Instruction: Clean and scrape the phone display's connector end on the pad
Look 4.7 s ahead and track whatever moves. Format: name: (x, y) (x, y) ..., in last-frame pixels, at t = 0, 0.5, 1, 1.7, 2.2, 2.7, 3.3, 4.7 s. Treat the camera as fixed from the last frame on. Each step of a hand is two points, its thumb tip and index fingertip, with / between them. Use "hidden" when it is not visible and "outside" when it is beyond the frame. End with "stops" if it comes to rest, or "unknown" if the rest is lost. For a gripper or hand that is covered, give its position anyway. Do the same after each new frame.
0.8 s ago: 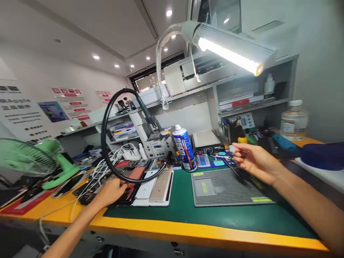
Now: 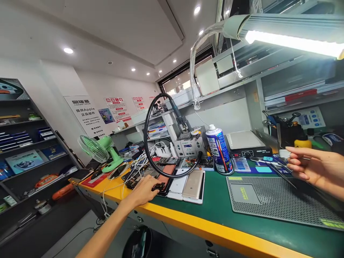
left hand: (160, 190)/(160, 184) (159, 188)/(157, 182) (161, 187)/(156, 182) (160, 183)/(156, 180) (150, 179)/(148, 175) (156, 186)/(155, 183) (166, 181)/(163, 177) (167, 183)/(165, 179)
right hand: (285, 152)/(291, 155) (286, 152)/(289, 155) (285, 152)/(289, 153) (285, 153)/(289, 154) (283, 153)/(284, 154) (283, 156)/(281, 154) (283, 154)/(284, 155) (284, 154)/(284, 154)

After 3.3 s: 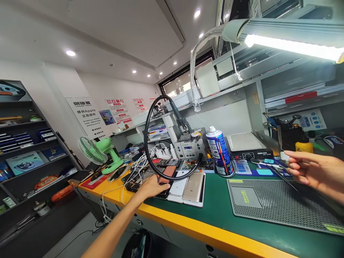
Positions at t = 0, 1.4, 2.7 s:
left hand: (166, 183)/(163, 180) (168, 185)/(165, 182) (165, 191)/(165, 187)

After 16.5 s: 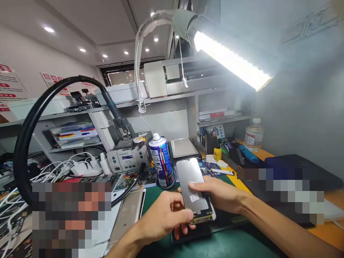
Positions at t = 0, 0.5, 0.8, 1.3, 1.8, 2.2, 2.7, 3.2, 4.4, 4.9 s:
phone display with silver back: (193, 188) (190, 189) (188, 189) (186, 188) (186, 185) (186, 185) (186, 189) (185, 190) (193, 203) (190, 205)
left hand: (200, 219)/(194, 220) (193, 210)/(188, 221) (191, 208)/(187, 221) (190, 209)/(185, 220) (189, 206)/(184, 216) (188, 203)/(185, 214) (188, 210)/(185, 217) (187, 208)/(184, 217) (198, 239)/(190, 206) (197, 239)/(186, 210)
right hand: (189, 185)/(182, 194) (193, 194)/(191, 196) (199, 192)/(192, 190) (203, 195)/(188, 187) (198, 189)/(190, 196) (191, 190)/(191, 204) (189, 188)/(196, 209) (188, 190)/(195, 208) unknown

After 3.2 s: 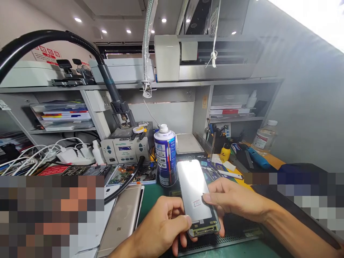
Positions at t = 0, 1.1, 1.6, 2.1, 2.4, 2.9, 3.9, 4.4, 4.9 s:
phone display with silver back: (196, 197) (200, 209) (196, 210) (200, 222) (199, 224) (198, 222) (198, 221) (199, 222) (200, 220)
slim metal scraper knife: hidden hidden hidden hidden (216, 184) (208, 176) (195, 179) (199, 181) (199, 181)
left hand: (201, 222)/(194, 230) (207, 255)/(195, 211) (205, 253)/(189, 214) (199, 252)/(188, 219) (192, 244)/(191, 222) (190, 247)/(188, 223) (191, 244)/(188, 219) (191, 245)/(187, 220) (196, 241)/(187, 214)

